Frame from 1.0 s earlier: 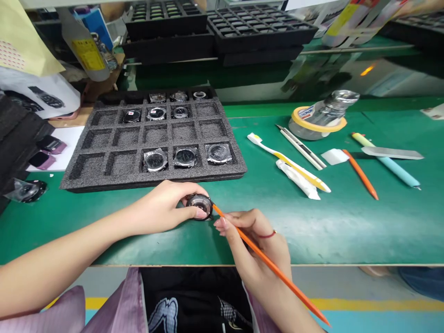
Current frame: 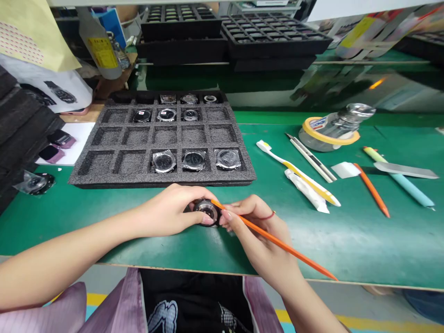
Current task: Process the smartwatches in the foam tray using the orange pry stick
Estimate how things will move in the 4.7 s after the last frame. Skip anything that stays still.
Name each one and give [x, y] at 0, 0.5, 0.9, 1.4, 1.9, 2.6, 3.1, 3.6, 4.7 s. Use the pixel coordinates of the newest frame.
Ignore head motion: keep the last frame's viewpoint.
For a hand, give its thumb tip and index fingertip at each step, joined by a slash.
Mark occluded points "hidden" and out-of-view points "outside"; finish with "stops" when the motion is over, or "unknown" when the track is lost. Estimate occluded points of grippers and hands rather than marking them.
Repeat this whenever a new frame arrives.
black round smartwatch: [207, 212] [204, 211] [205, 211] [205, 212] [201, 209] [200, 209] [201, 212] [194, 198] [179, 178]
long orange pry stick: [273, 240] [303, 259] [274, 268] [292, 261] [280, 264] [269, 250] [275, 231] [311, 171] [321, 193]
yellow and white toothbrush: [298, 173] [298, 173] [298, 173] [298, 173] [298, 173] [298, 173] [298, 173] [303, 151] [278, 140]
left hand: [212, 220]/[218, 209] [213, 212]/[221, 209] [215, 219]/[214, 217] [215, 217]/[214, 215] [212, 219]/[214, 208] [211, 218]/[212, 208] [212, 217]/[211, 210] [208, 209]/[209, 194] [196, 183]/[180, 174]
right hand: [227, 211]/[232, 223] [247, 217]/[250, 222] [230, 232]/[233, 238] [230, 220]/[232, 229] [234, 228]/[235, 232] [221, 215]/[222, 223] [226, 199]/[220, 204] [296, 145]/[292, 152] [248, 152]/[249, 156]

